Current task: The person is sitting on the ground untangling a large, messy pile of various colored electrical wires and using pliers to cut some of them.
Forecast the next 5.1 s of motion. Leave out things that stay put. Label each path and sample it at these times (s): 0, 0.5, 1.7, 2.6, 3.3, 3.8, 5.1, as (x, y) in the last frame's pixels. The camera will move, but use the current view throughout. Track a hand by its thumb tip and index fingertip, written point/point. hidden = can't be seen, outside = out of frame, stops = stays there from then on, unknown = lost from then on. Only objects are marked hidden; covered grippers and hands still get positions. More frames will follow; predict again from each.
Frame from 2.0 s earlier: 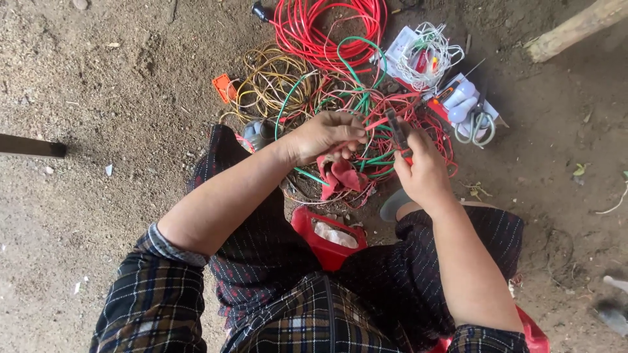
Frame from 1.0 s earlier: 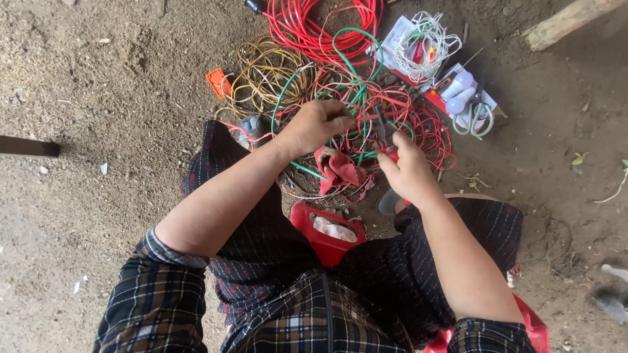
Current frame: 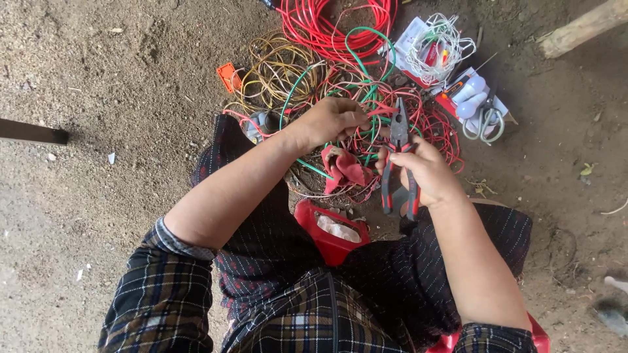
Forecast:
red and black handled pliers: (399, 152) (403, 143) (399, 156) (434, 140) (433, 122) (422, 129) (401, 132)
long thin pinkish-red wire: (372, 114) (369, 114) (370, 123) (346, 107) outside (144, 71) (238, 128)
left hand: (363, 117)/(364, 126) (356, 121)/(357, 119) (359, 129)/(356, 127) (312, 117)/(307, 115) outside (104, 64)/(63, 49) (246, 113)/(240, 107)
right hand: (385, 158)/(389, 143) (391, 152)/(395, 143) (388, 169)/(390, 158) (422, 142)/(422, 130) (421, 129)/(424, 106) (414, 135)/(417, 110) (387, 138)/(390, 131)

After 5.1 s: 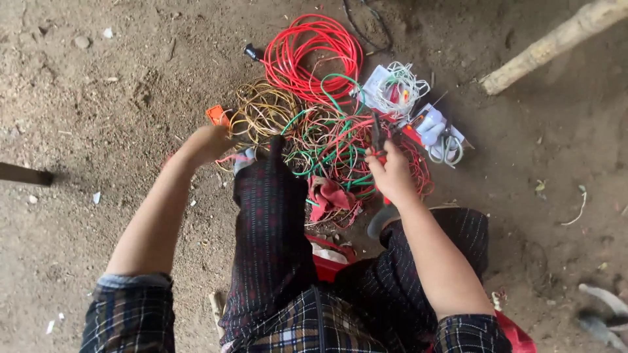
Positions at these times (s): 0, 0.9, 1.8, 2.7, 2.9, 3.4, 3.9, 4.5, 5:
red and black handled pliers: (380, 153) (371, 185) (373, 186) (374, 176) (374, 182) (369, 176) (381, 175) (372, 174) (375, 177)
long thin pinkish-red wire: (232, 156) (362, 144) (360, 150) (357, 150) (361, 148) (355, 151) (363, 141) (355, 146) (360, 149)
left hand: (239, 142)/(233, 137) (358, 149)/(353, 146) (357, 150)/(359, 158) (350, 151)/(354, 156) (353, 152)/(358, 155) (352, 159)/(356, 157) (351, 142)/(354, 155) (354, 152)/(351, 147) (357, 148)/(351, 149)
right hand: (368, 159)/(370, 153) (354, 179)/(357, 178) (358, 183)/(358, 188) (362, 174)/(362, 166) (359, 176)/(358, 173) (364, 174)/(367, 156) (363, 167)/(366, 167) (366, 175)/(367, 156) (359, 174)/(361, 173)

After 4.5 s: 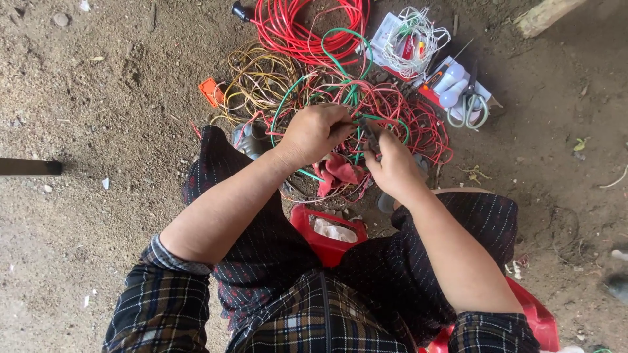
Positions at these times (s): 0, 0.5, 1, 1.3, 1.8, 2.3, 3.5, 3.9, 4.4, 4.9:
red and black handled pliers: (374, 151) (377, 154) (389, 144) (384, 150) (377, 159) (367, 161) (367, 162) (380, 146) (373, 154) (387, 142)
long thin pinkish-red wire: (353, 122) (358, 124) (361, 132) (359, 143) (361, 127) (350, 118) (354, 116) (357, 124) (354, 120) (358, 130)
left hand: (351, 129)/(348, 124) (354, 125)/(347, 127) (354, 129)/(361, 141) (352, 144)/(360, 151) (350, 133)/(347, 128) (348, 131)/(346, 127) (352, 129)/(346, 127) (347, 130)/(350, 136) (349, 126)/(344, 131) (346, 143)/(350, 146)
right hand: (368, 152)/(368, 130) (360, 152)/(362, 150) (373, 136)/(377, 132) (362, 139)/(368, 123) (352, 157)/(359, 152) (344, 164)/(350, 161) (349, 161)/(351, 158) (367, 147)/(374, 125) (357, 156)/(363, 139) (367, 138)/(372, 131)

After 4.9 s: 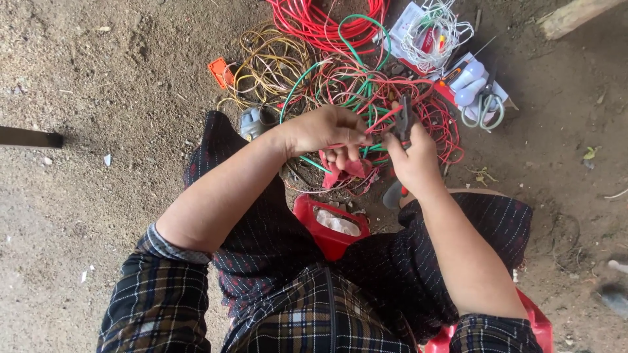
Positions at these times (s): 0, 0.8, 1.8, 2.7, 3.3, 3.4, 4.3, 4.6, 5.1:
red and black handled pliers: (403, 140) (395, 142) (408, 141) (404, 135) (404, 140) (399, 144) (393, 145) (378, 149) (425, 123)
long thin pinkish-red wire: (375, 126) (369, 101) (372, 120) (373, 93) (372, 112) (370, 113) (369, 120) (360, 118) (313, 98)
left hand: (362, 138)/(365, 142) (354, 97)/(358, 103) (356, 129)/(361, 143) (348, 86)/(354, 94) (357, 122)/(357, 126) (357, 124)/(356, 124) (358, 129)/(358, 131) (357, 130)/(349, 128) (264, 106)/(263, 104)
right hand: (383, 135)/(388, 128) (374, 143)/(380, 141) (387, 140)/(395, 134) (385, 133)/(389, 121) (383, 138)/(393, 130) (384, 144)/(387, 127) (382, 149)/(386, 128) (372, 150)/(372, 129) (409, 122)/(413, 120)

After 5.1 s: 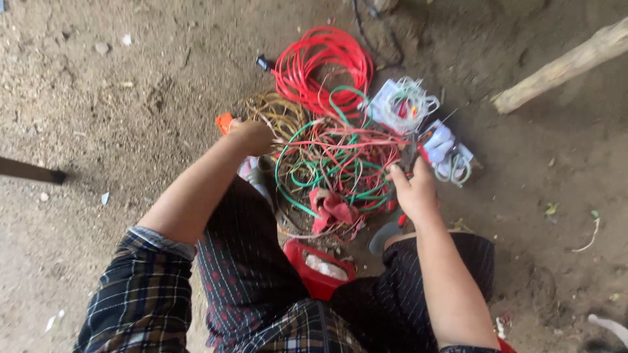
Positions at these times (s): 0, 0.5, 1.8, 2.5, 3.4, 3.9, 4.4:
red and black handled pliers: (405, 170) (398, 169) (396, 177) (382, 184) (372, 186) (384, 180) (369, 196)
long thin pinkish-red wire: (309, 143) (193, 45) (357, 164) (359, 172) (355, 161) stops
left hand: (264, 148)/(262, 146) (130, 19)/(110, 34) (353, 148)/(356, 168) (349, 180)/(351, 178) (349, 167)/(347, 163) (352, 164)/(354, 172) (352, 163)/(350, 158)
right hand: (392, 168)/(395, 167) (392, 160)/(395, 138) (380, 168)/(385, 160) (370, 184)/(378, 170) (364, 191)/(369, 171) (373, 182)/(382, 165) (348, 192)/(354, 183)

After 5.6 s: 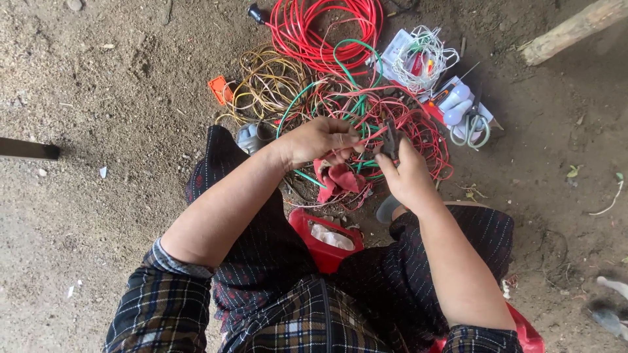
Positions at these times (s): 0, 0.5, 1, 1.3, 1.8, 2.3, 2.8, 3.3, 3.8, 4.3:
red and black handled pliers: (392, 155) (385, 161) (384, 160) (390, 159) (381, 164) (381, 172) (392, 166) (392, 160) (389, 165) (377, 163)
long thin pinkish-red wire: (368, 140) (372, 140) (372, 134) (375, 142) (368, 131) (365, 133) (367, 128) (368, 136) (368, 127) (362, 124)
left hand: (356, 141)/(359, 149) (362, 150)/(359, 145) (361, 137)/(363, 149) (365, 152)/(365, 149) (370, 142)/(362, 142) (358, 137)/(356, 138) (354, 137)/(353, 143) (355, 145)/(354, 140) (352, 128)/(350, 143) (356, 143)/(354, 137)
right hand: (378, 156)/(382, 147) (376, 162)/(379, 143) (366, 161)/(372, 151) (373, 155)/(378, 145) (362, 167)/(367, 155) (361, 178)/(362, 158) (378, 170)/(376, 153) (391, 171)/(382, 138) (370, 170)/(376, 160) (378, 174)/(371, 141)

